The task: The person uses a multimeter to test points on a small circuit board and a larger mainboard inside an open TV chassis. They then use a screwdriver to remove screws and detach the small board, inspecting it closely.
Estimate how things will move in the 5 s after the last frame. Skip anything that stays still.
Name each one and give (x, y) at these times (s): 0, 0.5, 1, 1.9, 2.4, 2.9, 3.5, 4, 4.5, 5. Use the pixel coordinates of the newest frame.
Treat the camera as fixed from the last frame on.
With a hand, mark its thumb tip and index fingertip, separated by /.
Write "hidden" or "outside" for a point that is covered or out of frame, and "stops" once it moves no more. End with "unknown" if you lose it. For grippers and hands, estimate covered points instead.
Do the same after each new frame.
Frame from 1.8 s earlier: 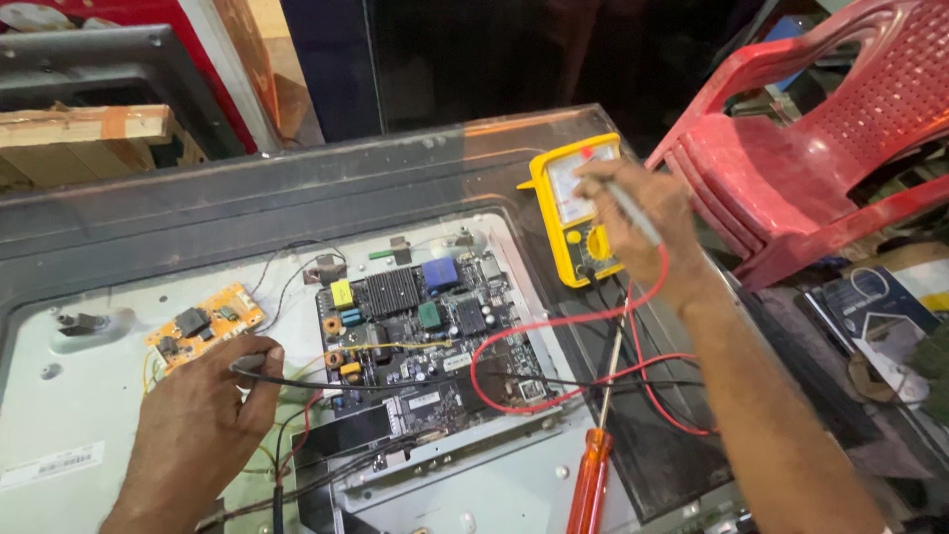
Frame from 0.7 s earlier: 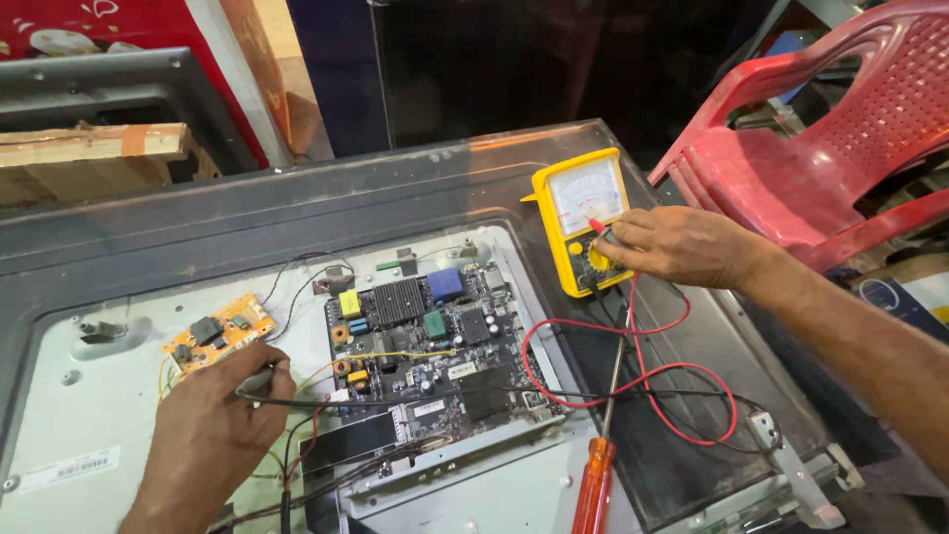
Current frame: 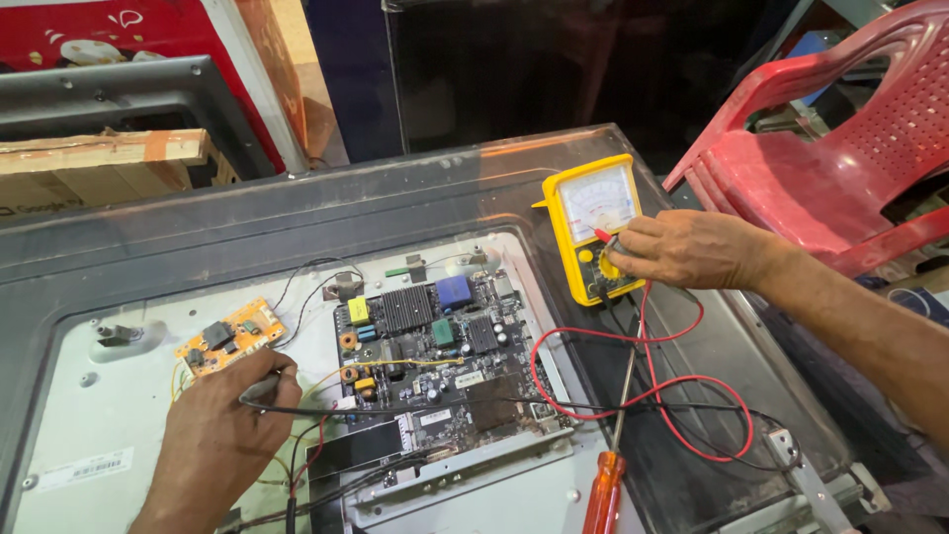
grey test probe with red lead: (615, 245) (623, 235) (632, 270) (517, 248) (504, 248) (501, 249) (506, 247) stops
left hand: (295, 378)/(282, 377) (295, 373)/(283, 375) (295, 374)/(284, 372) (274, 381)/(269, 377) (275, 378)/(269, 377) (277, 377)/(268, 374) (286, 375)/(275, 372) (283, 373)/(275, 374) (283, 373)/(272, 373) (273, 376)/(269, 371)
right hand: (644, 268)/(614, 257) (620, 273)/(626, 256) (610, 267)/(621, 264) (473, 258)/(473, 256) (477, 268)/(480, 272) stops

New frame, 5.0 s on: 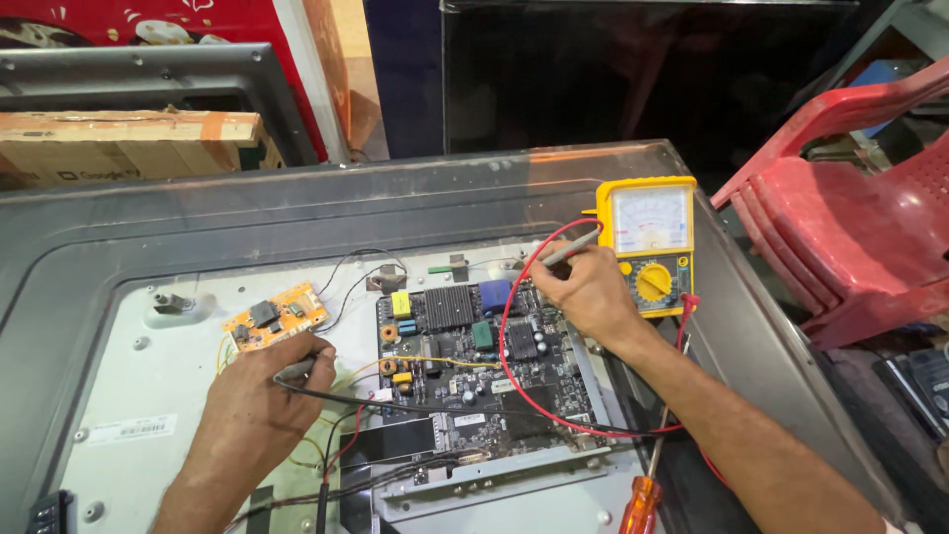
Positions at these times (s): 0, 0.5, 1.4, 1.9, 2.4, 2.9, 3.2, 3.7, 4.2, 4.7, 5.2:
grey test probe with red lead: (566, 251) (565, 252) (563, 253) (574, 242) (567, 247) (567, 251) (568, 245) (569, 246) (561, 254) (535, 255) (332, 271)
grey test probe with black lead: (297, 369) (294, 369) (301, 373) (292, 365) (292, 365) (290, 365) (290, 366) (290, 367) (286, 367) (239, 387) (157, 431)
left hand: (325, 361)/(320, 355) (335, 355)/(324, 362) (335, 371)/(329, 363) (331, 372)/(331, 367) (334, 369)/(330, 370) (331, 372)/(326, 373) (335, 369)/(330, 369) (331, 372)/(325, 372) (326, 374)/(323, 372) (266, 400)/(272, 385) (188, 429)/(193, 412)
right hand: (534, 268)/(540, 277) (533, 267)/(537, 278) (533, 267)/(542, 278) (539, 258)/(542, 269) (535, 261)/(539, 275) (534, 266)/(544, 285) (535, 267)/(554, 287) (538, 266)/(558, 293) (527, 276)/(543, 294) (488, 274)/(486, 277) (285, 295)/(291, 297)

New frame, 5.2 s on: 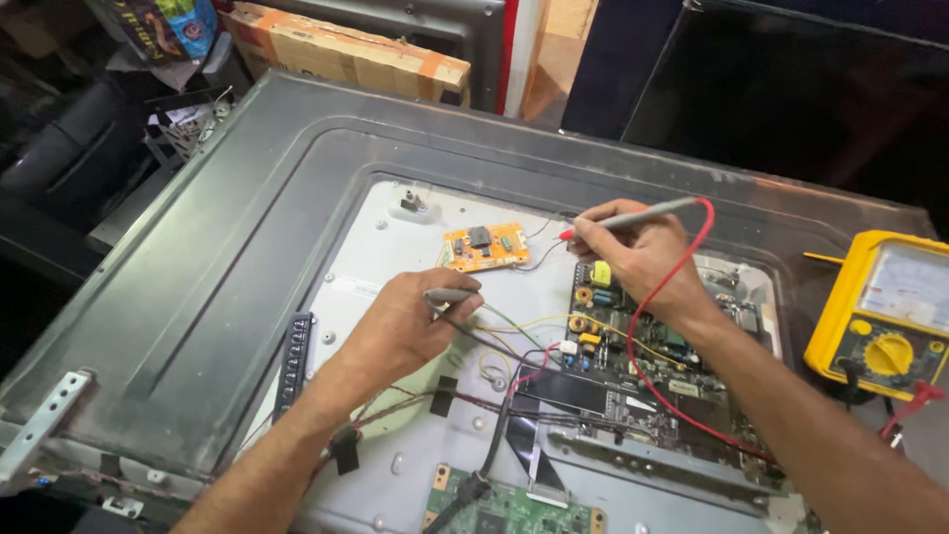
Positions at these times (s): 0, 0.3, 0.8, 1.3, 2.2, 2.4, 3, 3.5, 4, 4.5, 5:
grey test probe with red lead: (630, 218) (582, 207) (566, 211) (565, 212) (529, 178) (528, 185) (517, 182) (516, 182) (521, 181) (531, 175) (539, 172)
grey test probe with black lead: (451, 295) (448, 293) (439, 291) (441, 290) (427, 238) (431, 227) (438, 189) (445, 191) (452, 191) (469, 202) (467, 197)
left hand: (476, 304)/(475, 292) (466, 303)/(464, 296) (458, 295)/(458, 286) (458, 295)/(458, 285) (450, 256)/(442, 269) (451, 257)/(440, 272) (457, 204)/(448, 212) (462, 207)/(454, 209) (466, 212)/(462, 212) (477, 216)/(474, 220) (496, 213)/(491, 219)
right hand: (583, 225)/(576, 229) (543, 216)/(540, 224) (532, 228)/(529, 231) (532, 227)/(529, 231) (496, 193)/(498, 202) (499, 199)/(502, 209) (487, 198)/(492, 211) (485, 199)/(491, 213) (490, 199)/(498, 211) (501, 201)/(514, 208) (518, 197)/(535, 211)

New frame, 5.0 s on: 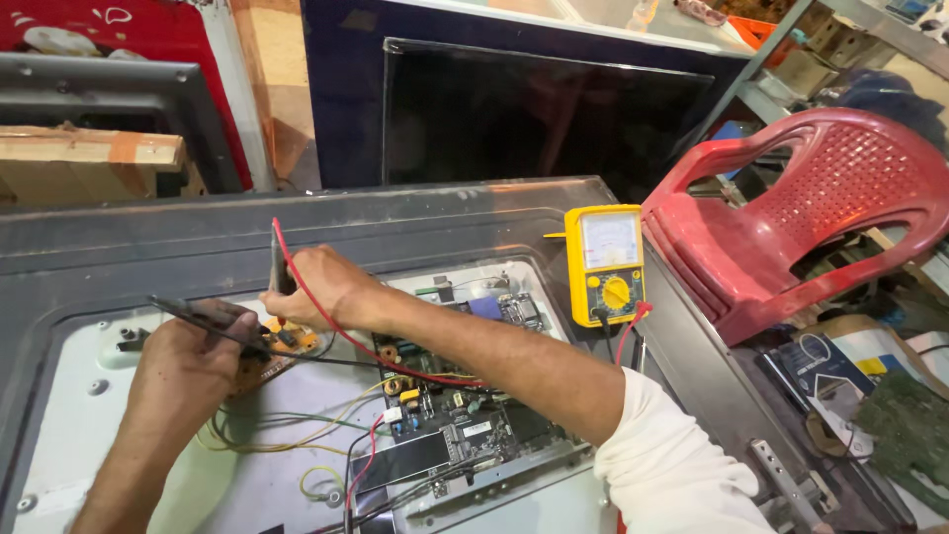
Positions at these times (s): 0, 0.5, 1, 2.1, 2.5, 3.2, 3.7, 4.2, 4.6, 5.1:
grey test probe with red lead: (277, 263) (285, 256) (244, 301) (199, 335) (205, 310) (197, 339) (188, 339) (191, 339) stops
grey test probe with black lead: (200, 319) (205, 320) (143, 310) (251, 281) (254, 272) (233, 278) stops
small orange circuit board: (274, 347) (274, 341) (234, 367) (234, 367) (234, 367) (238, 366) (235, 369) (238, 368) stops
left hand: (246, 323)/(245, 329) (244, 322)/(251, 333) (183, 304)/(193, 296) (140, 339)/(136, 317) (185, 338)/(175, 310) (206, 353)/(204, 337) (195, 353)/(202, 336) (200, 353)/(203, 341) (202, 353)/(206, 340) (210, 357)/(211, 347)
right hand: (262, 299)/(292, 302) (256, 289)/(279, 298) (215, 336)/(214, 323) (232, 322)/(244, 307) (240, 316)/(250, 299) (215, 325)/(236, 309) stops

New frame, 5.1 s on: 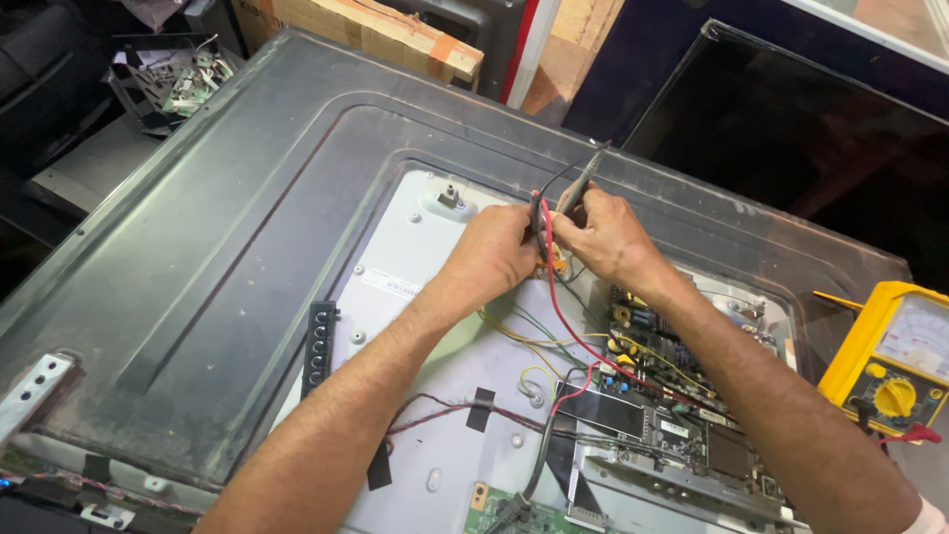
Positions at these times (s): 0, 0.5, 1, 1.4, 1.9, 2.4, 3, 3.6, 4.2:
grey test probe with black lead: (581, 182) (586, 181) (593, 180) (594, 180) (593, 180) (608, 189) (636, 192) outside outside
small orange circuit board: (544, 260) (556, 260) (564, 256) (568, 256) (571, 256) (578, 260) (586, 259) (594, 261) (596, 266)
left hand: (544, 239)/(541, 231) (548, 245)/(548, 238) (557, 237)/(549, 235) (560, 236)/(551, 239) (564, 236)/(556, 237) (567, 243)/(563, 243) (571, 243)/(560, 241) (578, 248)/(568, 242) (580, 248)/(567, 241)
right hand: (553, 214)/(563, 214) (562, 212)/(573, 213) (569, 210)/(580, 213) (570, 212)/(584, 215) (569, 210)/(584, 214) (588, 207)/(602, 203) (619, 204)/(633, 180) outside outside

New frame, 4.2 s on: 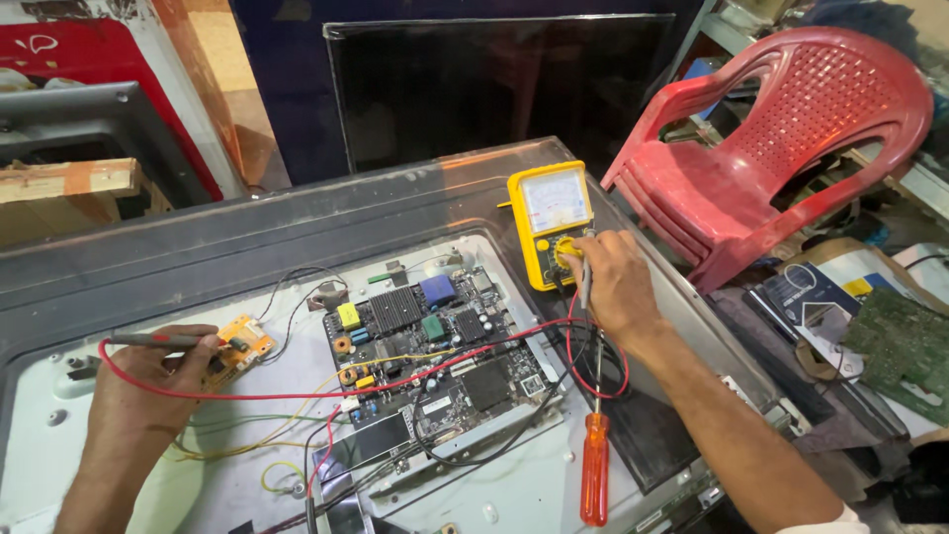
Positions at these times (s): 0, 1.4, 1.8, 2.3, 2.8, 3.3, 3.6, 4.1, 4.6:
grey test probe with red lead: (163, 341) (140, 352) (141, 353) (148, 347) (158, 346) (159, 339) stops
grey test probe with black lead: (584, 282) (228, 282) (204, 288) (190, 284) (191, 278) (206, 276) (201, 277) (203, 278) (211, 272)
small orange circuit board: (237, 347) (187, 366) (186, 369) (194, 368) (207, 359) (224, 355) (223, 354) (230, 350) (233, 344)
left hand: (210, 342)/(206, 340) (164, 356)/(164, 359) (164, 358)/(164, 358) (175, 354)/(163, 357) (184, 356)/(188, 351) (201, 344)/(194, 346) (199, 345)/(195, 349) (201, 348)/(197, 356) (203, 354)/(201, 367)
right hand: (570, 260)/(576, 243) (188, 303)/(202, 310) (171, 322)/(193, 326) (164, 326)/(184, 331) (161, 323)/(198, 321) (177, 311)/(214, 312) (175, 311)/(208, 313) (175, 313)/(211, 315) (181, 310)/(218, 310)

